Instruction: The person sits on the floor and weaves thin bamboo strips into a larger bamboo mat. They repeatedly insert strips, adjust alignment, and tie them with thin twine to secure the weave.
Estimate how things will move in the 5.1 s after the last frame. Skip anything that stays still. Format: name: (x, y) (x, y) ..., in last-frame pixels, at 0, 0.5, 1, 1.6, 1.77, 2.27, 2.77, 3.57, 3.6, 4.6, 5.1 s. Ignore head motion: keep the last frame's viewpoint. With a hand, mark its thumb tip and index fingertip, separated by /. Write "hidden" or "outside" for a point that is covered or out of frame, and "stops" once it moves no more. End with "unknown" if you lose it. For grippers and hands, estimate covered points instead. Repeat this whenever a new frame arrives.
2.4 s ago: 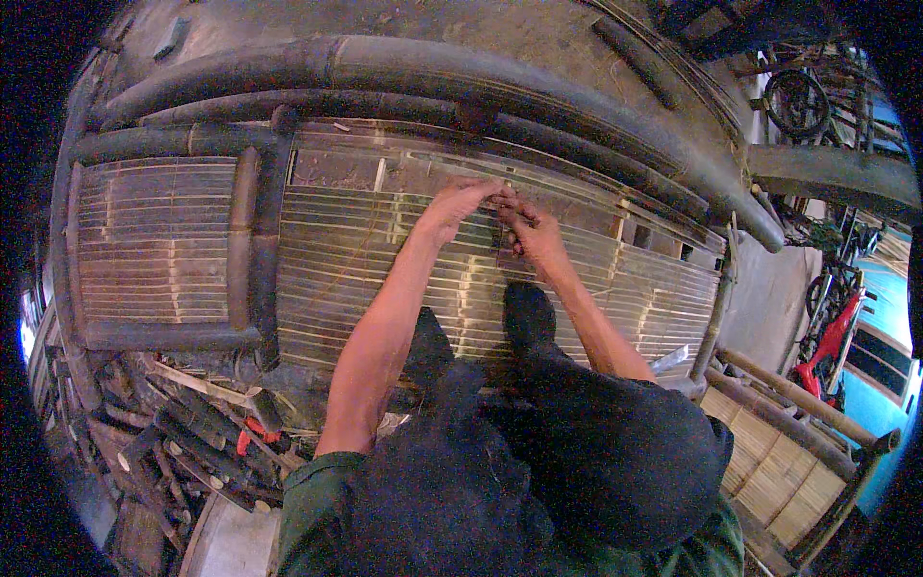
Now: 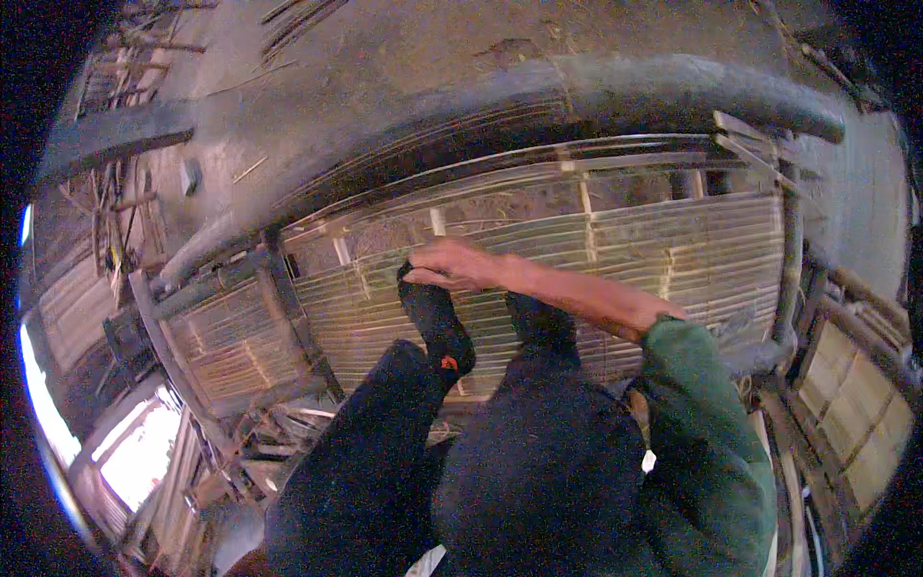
thin twine strand: hidden (652, 198) (611, 261) (613, 240) (664, 247) (716, 230) (634, 201) (573, 212) (574, 211) (595, 204) (580, 203)
right hand: (417, 293)/(434, 282) (808, 214)/(796, 224) (666, 301)/(671, 300) (655, 253)/(651, 246) (753, 265)/(743, 252) (842, 229)/(833, 202) (705, 217)/(709, 210) (575, 197)/(570, 212) (576, 200)/(571, 210) (671, 167)/(628, 186) (583, 206)/(585, 198)

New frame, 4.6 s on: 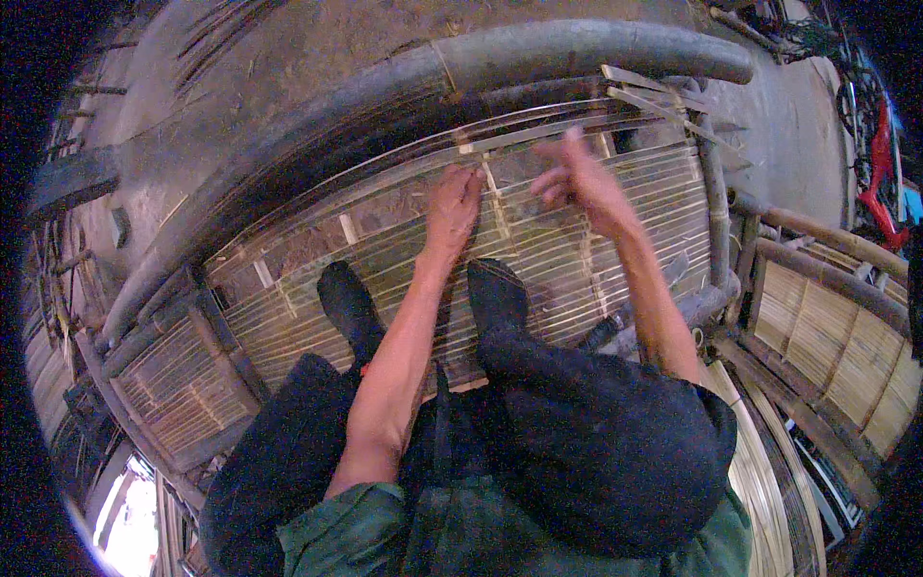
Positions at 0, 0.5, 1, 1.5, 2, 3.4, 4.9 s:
bunch of short bamboo strips: (671, 104) (671, 104) (671, 104) (671, 104) (671, 104) (737, 172) (767, 207)
thin twine strand: (508, 185) (493, 187) (478, 192) (513, 202) hidden hidden hidden
thin twine strand: hidden hidden hidden hidden (609, 286) hidden (633, 203)
left hand: (484, 180)/(478, 181) (489, 168)/(482, 167) (474, 209)/(463, 197) (473, 201)/(464, 191) (587, 159)/(569, 163) (579, 174)/(561, 177) (601, 170)/(591, 159)
right hand: (578, 135)/(538, 162) (497, 189)/(498, 182) (475, 174)/(475, 194) (565, 188)/(559, 206) (651, 363)/(650, 375) (691, 191)/(675, 190) (643, 232)/(639, 244)

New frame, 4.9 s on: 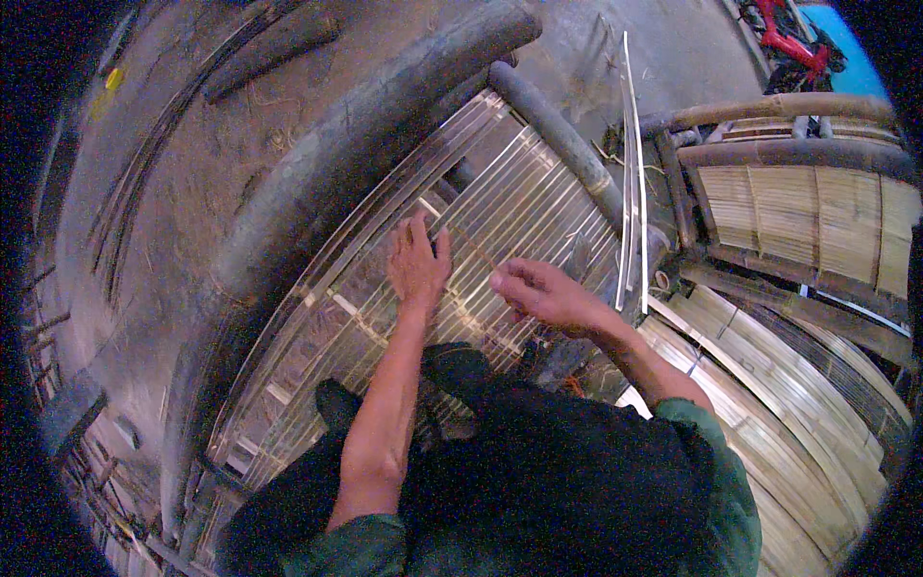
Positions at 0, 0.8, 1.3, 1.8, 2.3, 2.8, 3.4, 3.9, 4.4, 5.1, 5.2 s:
thin twine strand: (476, 260) (595, 266) (527, 279) (498, 168) (432, 230) (430, 215) (416, 115) (380, 173) (457, 207) hidden hidden
left hand: (442, 228)/(429, 221) (542, 278)/(545, 273) (577, 343)/(577, 329) (442, 217)/(433, 224) (423, 219)/(424, 222) (420, 213)/(433, 211) (425, 179)/(430, 188) (380, 186)/(385, 204) (423, 234)/(406, 215) (425, 241)/(397, 230) (427, 240)/(402, 231)
right hand: (495, 288)/(505, 294) (652, 267)/(665, 261) (505, 234)/(499, 240) (562, 117)/(557, 97) (428, 217)/(432, 218) (455, 214)/(459, 212) (544, 110)/(516, 128) (422, 220)/(431, 218) (489, 153)/(483, 171) (636, 181)/(637, 177) (602, 156)/(604, 151)

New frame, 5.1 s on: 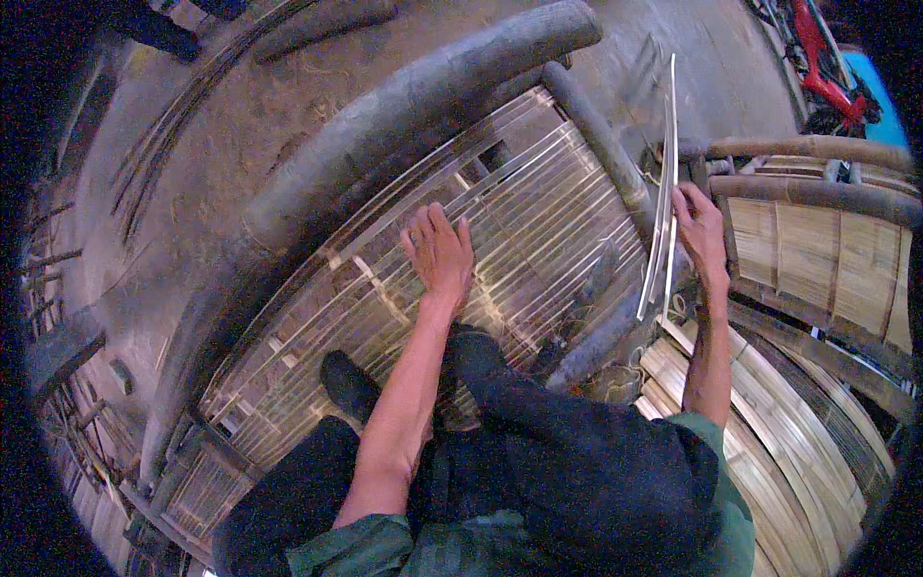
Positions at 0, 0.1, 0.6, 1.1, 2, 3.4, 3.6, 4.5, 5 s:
long thin bamboo strip: hidden (420, 199) (336, 281) (314, 321) (388, 272) (394, 263) stops
thin twine strand: hidden hidden hidden hidden hidden (519, 175) (470, 182) (458, 186) (554, 243)
left hand: (463, 221)/(436, 206) (464, 221)/(441, 208) (425, 231)/(410, 222) (391, 264)/(363, 261) (383, 282)/(381, 277) (469, 193)/(466, 199) (462, 194)/(462, 201) (439, 184)/(453, 179) (488, 204)/(478, 200)
right hand: (675, 195)/(676, 193) (647, 165)/(648, 162) (447, 210)/(440, 197) (427, 208)/(436, 196) (432, 235)/(452, 220) (553, 148)/(557, 136) (474, 184)/(483, 178) (464, 195)/(466, 183) (680, 200)/(653, 220)

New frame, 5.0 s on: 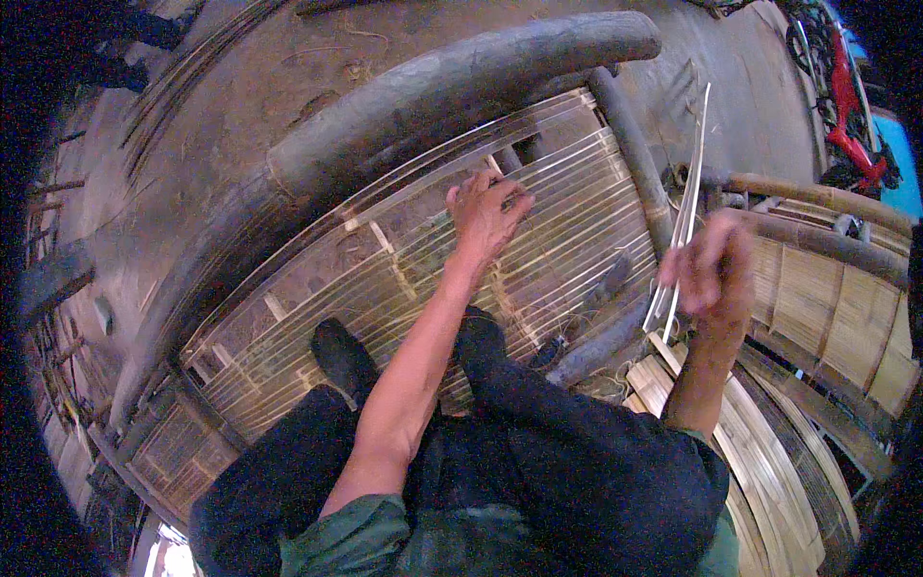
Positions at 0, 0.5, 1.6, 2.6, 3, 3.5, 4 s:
thin twine strand: hidden hidden (432, 275) (407, 239) (406, 239) (427, 219) (514, 206)
thin twine strand: (591, 238) (499, 157) hidden hidden hidden hidden hidden
left hand: (515, 192)/(504, 187) (481, 173)/(475, 174) (380, 252)/(371, 246) (391, 251)/(386, 246) (393, 245)/(387, 248) (391, 247)/(388, 243) (385, 257)/(377, 251)
right hand: (717, 219)/(690, 233) (514, 158)/(511, 159) (472, 248)/(482, 241) (406, 225)/(419, 216) (412, 234)/(418, 223) (454, 171)/(454, 174) (668, 167)/(668, 140)

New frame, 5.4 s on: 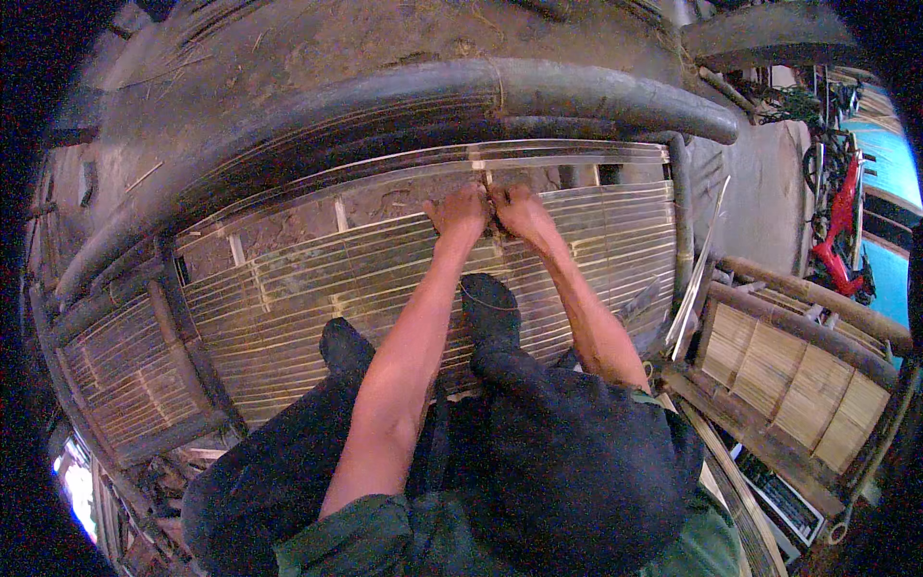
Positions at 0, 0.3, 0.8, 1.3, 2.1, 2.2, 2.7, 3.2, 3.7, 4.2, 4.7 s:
thin twine strand: (490, 213) (490, 204) (497, 201) (544, 249) (490, 181) (496, 179) (498, 192) (533, 198) hidden hidden hidden
thin twine strand: hidden hidden hidden hidden hidden hidden hidden hidden hidden (357, 249) (361, 219)
left hand: (480, 194)/(474, 190) (475, 182)/(475, 181) (482, 180)/(492, 183) (499, 203)/(495, 195) (478, 170)/(471, 176) (486, 169)/(480, 174) (472, 206)/(466, 198) (477, 210)/(470, 202) (259, 253)/(248, 250) (340, 228)/(337, 219) (346, 234)/(340, 220)
right hand: (492, 190)/(499, 192) (502, 186)/(490, 193) (503, 199)/(502, 201) (671, 231)/(621, 249) (497, 168)/(494, 200) (509, 172)/(506, 184) (518, 156)/(507, 173) (568, 176)/(560, 190) (435, 230)/(434, 206) (375, 235)/(372, 221) (389, 239)/(394, 227)

